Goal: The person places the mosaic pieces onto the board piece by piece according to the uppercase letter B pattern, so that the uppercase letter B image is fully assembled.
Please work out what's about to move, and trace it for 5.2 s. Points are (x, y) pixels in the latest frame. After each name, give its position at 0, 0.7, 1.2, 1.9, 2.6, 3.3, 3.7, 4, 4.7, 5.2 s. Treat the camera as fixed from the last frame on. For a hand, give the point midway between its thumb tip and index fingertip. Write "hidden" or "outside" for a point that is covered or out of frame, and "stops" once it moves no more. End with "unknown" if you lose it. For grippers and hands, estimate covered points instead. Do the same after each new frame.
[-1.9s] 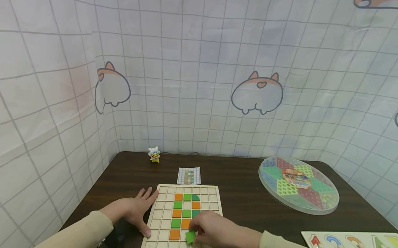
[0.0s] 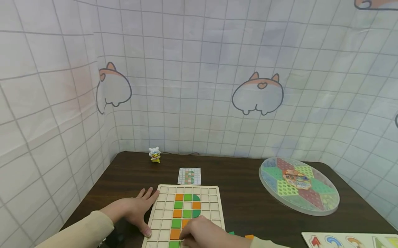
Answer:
orange square tile: (249, 237) (249, 237) (250, 240) (233, 224) (189, 243) (184, 244) stops
right hand: (183, 237) (231, 223) (248, 233) (230, 224) (190, 238) (185, 241) (187, 242) (187, 242) (212, 222) (233, 237)

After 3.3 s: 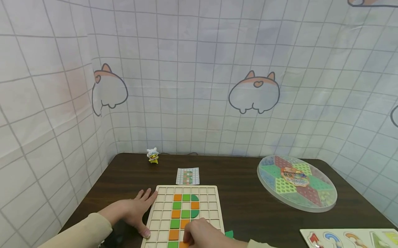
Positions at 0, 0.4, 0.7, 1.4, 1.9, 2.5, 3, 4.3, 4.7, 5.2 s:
light green square tile: (235, 243) (235, 243) (235, 243) (235, 243) (234, 244) (233, 245) (235, 244) (196, 234) stops
right hand: (184, 242) (186, 242) (186, 242) (210, 222) (232, 237) (232, 239) (233, 239) (198, 233) stops

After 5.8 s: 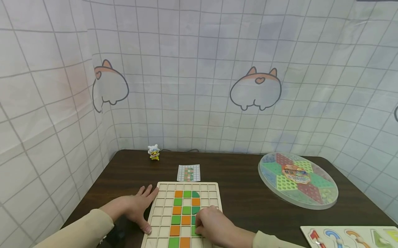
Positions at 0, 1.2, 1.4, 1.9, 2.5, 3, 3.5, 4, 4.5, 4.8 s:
dark green quarter-circle tile: hidden (229, 231) (229, 232) (230, 231) (223, 225) (213, 225) (201, 235) (195, 243) stops
right hand: (196, 228) (227, 227) (226, 228) (227, 230) (217, 223) (207, 224) (201, 227) (196, 235) stops

